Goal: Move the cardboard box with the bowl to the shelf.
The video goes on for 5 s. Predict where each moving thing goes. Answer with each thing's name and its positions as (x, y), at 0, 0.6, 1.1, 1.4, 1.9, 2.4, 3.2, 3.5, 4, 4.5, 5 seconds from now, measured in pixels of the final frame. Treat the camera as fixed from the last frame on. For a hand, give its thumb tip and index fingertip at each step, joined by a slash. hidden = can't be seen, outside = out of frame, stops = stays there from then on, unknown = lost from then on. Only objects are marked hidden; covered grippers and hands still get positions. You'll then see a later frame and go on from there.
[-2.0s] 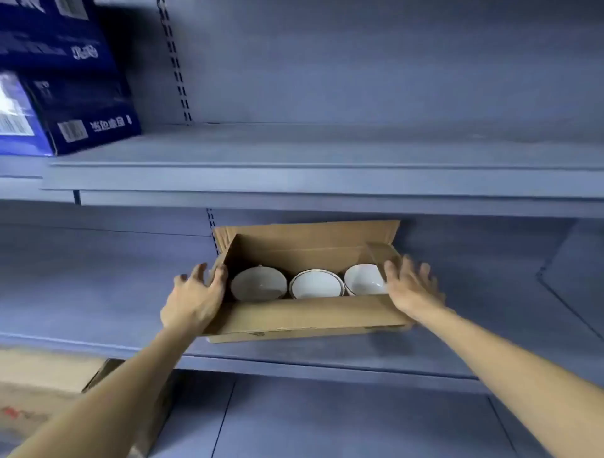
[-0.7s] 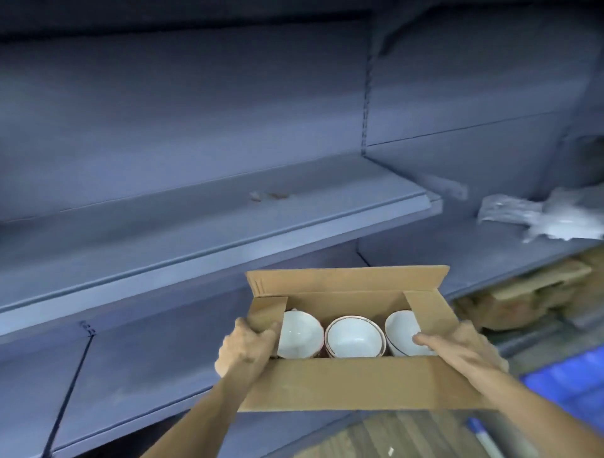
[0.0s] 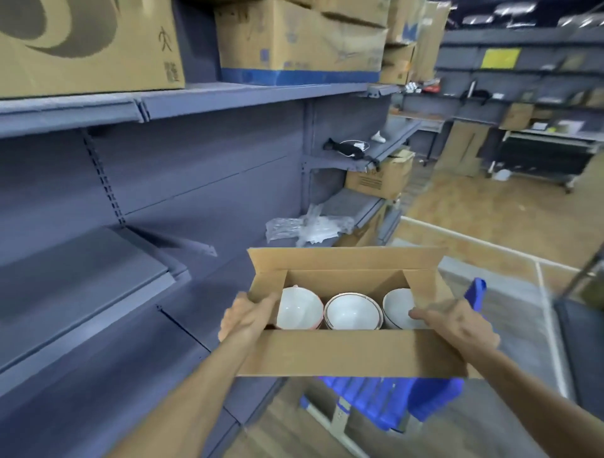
cardboard box with bowls: (349, 314) (328, 226) (314, 203) (291, 206) (263, 234) (250, 260) (250, 265) stops
left hand: (275, 295)/(252, 299) (266, 198)/(248, 214) (262, 184)/(245, 201) (241, 199)/(227, 215) (221, 238)/(209, 259) (212, 268)/(197, 289) (214, 281)/(194, 297) (211, 281)/(193, 298) (210, 285)/(190, 300) (254, 243)/(248, 245) (307, 234)/(294, 231)
right hand: (409, 311)/(433, 318) (382, 223)/(397, 236) (348, 197)/(371, 210) (319, 197)/(339, 199) (283, 220)/(293, 221) (267, 244)/(276, 244) (266, 251)/(276, 243) (265, 250)/(276, 243) (265, 250)/(274, 242) (267, 243)/(275, 241) (311, 224)/(307, 222)

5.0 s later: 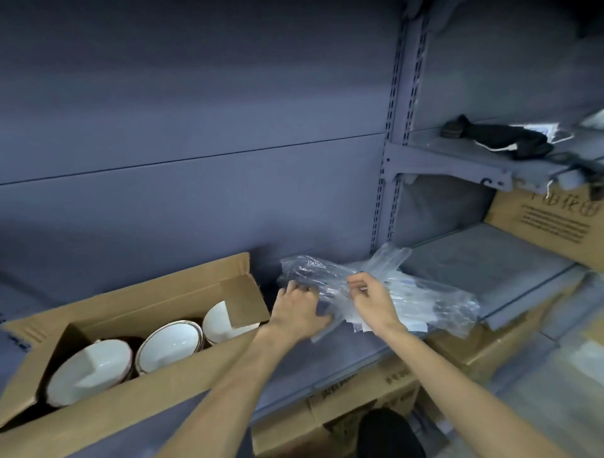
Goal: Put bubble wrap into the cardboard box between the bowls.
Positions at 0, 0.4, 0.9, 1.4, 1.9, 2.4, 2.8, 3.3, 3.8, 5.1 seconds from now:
small bubble wrap strip: (363, 281) (364, 278) (254, 268) (126, 292) (103, 326) (160, 296) (181, 297) (145, 317) (157, 324) hidden
left hand: (333, 313)/(313, 294) (325, 305)/(327, 290) (199, 285)/(215, 258) (92, 324)/(92, 336) (4, 376)/(20, 358) (93, 321)/(99, 311) (112, 326)/(118, 315) (69, 348)/(69, 344) (98, 336)/(97, 355) (188, 281)/(191, 284)
right hand: (355, 292)/(345, 284) (377, 285)/(369, 270) (291, 275)/(288, 263) (157, 290)/(164, 300) (169, 310)/(169, 317) (218, 281)/(219, 290) (237, 280)/(239, 289) (225, 308)/(214, 303) (202, 305)/(217, 305) (269, 256)/(264, 255)

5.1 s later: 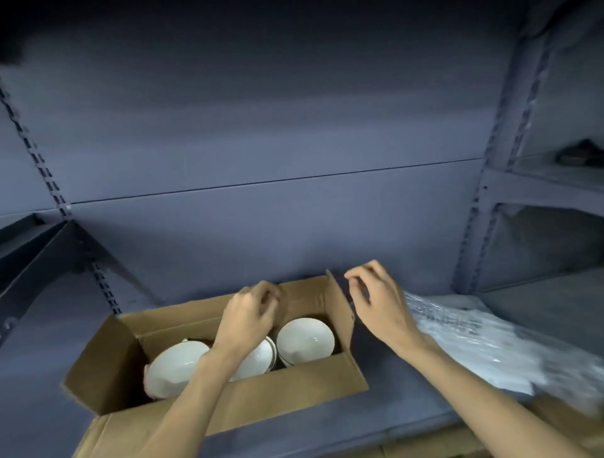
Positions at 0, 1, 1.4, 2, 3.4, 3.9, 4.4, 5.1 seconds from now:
long bubble wrap strip: (495, 342) (478, 332) (461, 289) (294, 292) (316, 338) (318, 335) hidden hidden
left hand: (273, 297)/(275, 300) (399, 338)/(417, 286) (407, 273)/(404, 259) (234, 290)/(228, 279) (187, 374)/(187, 377) (175, 380)/(143, 429) (166, 365)/(167, 399) (198, 375)/(164, 399)
right hand: (354, 281)/(348, 280) (499, 356)/(497, 318) (496, 325)/(498, 318) (349, 301)/(341, 293) (263, 366)/(289, 379) unknown

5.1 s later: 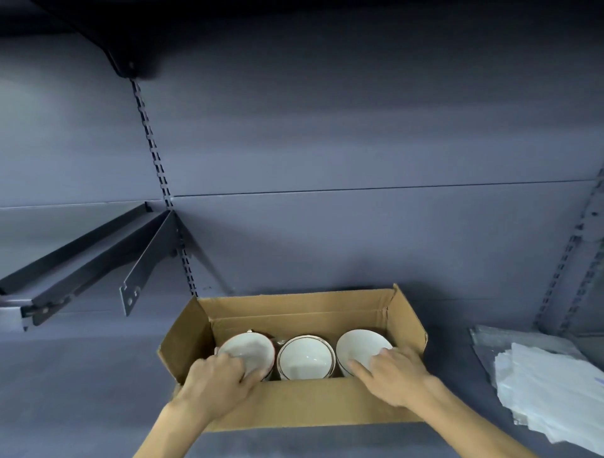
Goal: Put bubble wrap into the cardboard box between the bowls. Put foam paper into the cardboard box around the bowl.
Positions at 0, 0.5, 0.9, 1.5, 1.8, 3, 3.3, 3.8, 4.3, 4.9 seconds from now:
white foam sheet: hidden hidden hidden outside (598, 408) (498, 296) (347, 287) (263, 290) (247, 310) (252, 319)
white foam sheet: hidden hidden hidden hidden hidden (579, 393) (573, 393) (479, 286) (296, 316) (300, 312)
right hand: (344, 353)/(357, 363) (306, 354)/(326, 384) (316, 346)/(323, 378) (534, 388)/(524, 392) outside/(602, 430) (575, 429)/(549, 382) (545, 409)/(551, 386) (510, 289)/(504, 290) (326, 301)/(318, 296) (324, 303)/(317, 295)

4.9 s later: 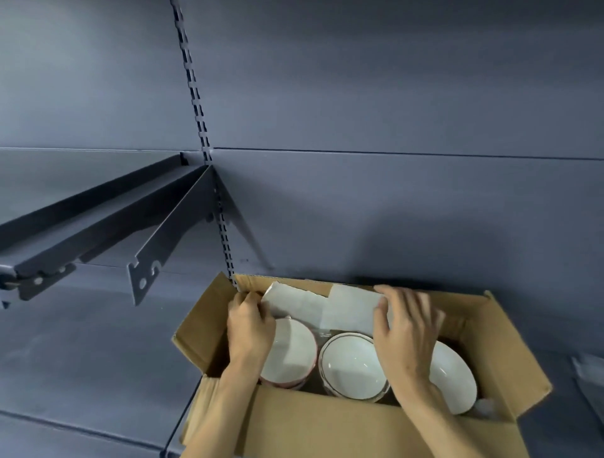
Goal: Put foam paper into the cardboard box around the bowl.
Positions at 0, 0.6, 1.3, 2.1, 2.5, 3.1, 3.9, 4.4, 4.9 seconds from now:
white foam sheet: (293, 304) (287, 304) (276, 307) stops
white foam sheet: (357, 309) (356, 317) (348, 314) (359, 318) (363, 318) (439, 381) stops
white foam sheet: outside outside outside outside outside outside outside (580, 342) (398, 282)
left hand: (261, 304)/(262, 306) (248, 301)/(245, 296) (316, 325)/(307, 335) (344, 320)/(339, 329) (328, 314)/(331, 316) (363, 326)/(370, 335) (571, 394)/(583, 394) (587, 349)/outside (390, 282)/(386, 293)
right hand: (388, 302)/(379, 290) (384, 304)/(372, 297) (381, 304)/(368, 291) (394, 314)/(390, 311) (394, 320)/(393, 317) outside outside outside outside

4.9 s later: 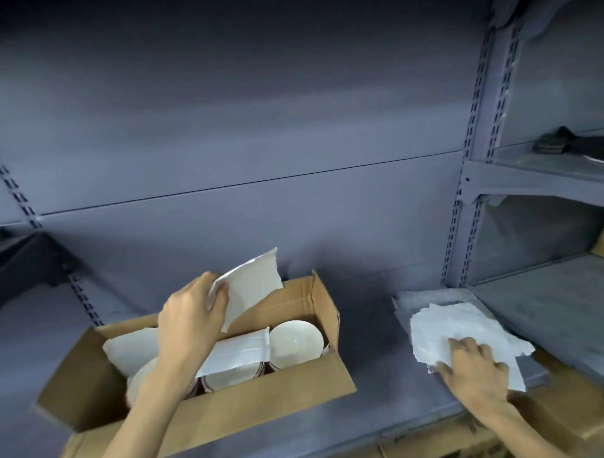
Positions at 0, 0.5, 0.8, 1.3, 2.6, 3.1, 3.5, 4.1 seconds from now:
white foam sheet: (248, 285) (287, 294) (292, 305) (289, 313) (256, 318) stops
white foam sheet: (462, 338) (422, 277) (352, 262) (296, 287) (304, 291) (305, 302) (310, 309) (310, 310)
left hand: (219, 286)/(216, 296) (258, 288)/(260, 291) (263, 301)/(264, 298) (253, 327)/(265, 306) (315, 317)/(329, 315) (303, 292)/(330, 313) stops
right hand: (435, 360)/(450, 341) (443, 286)/(436, 284) (379, 263)/(385, 273) (322, 290)/(322, 288) (324, 315)/(304, 283) (311, 308)/(296, 268) (317, 304)/(300, 269) (323, 299)/(302, 272)

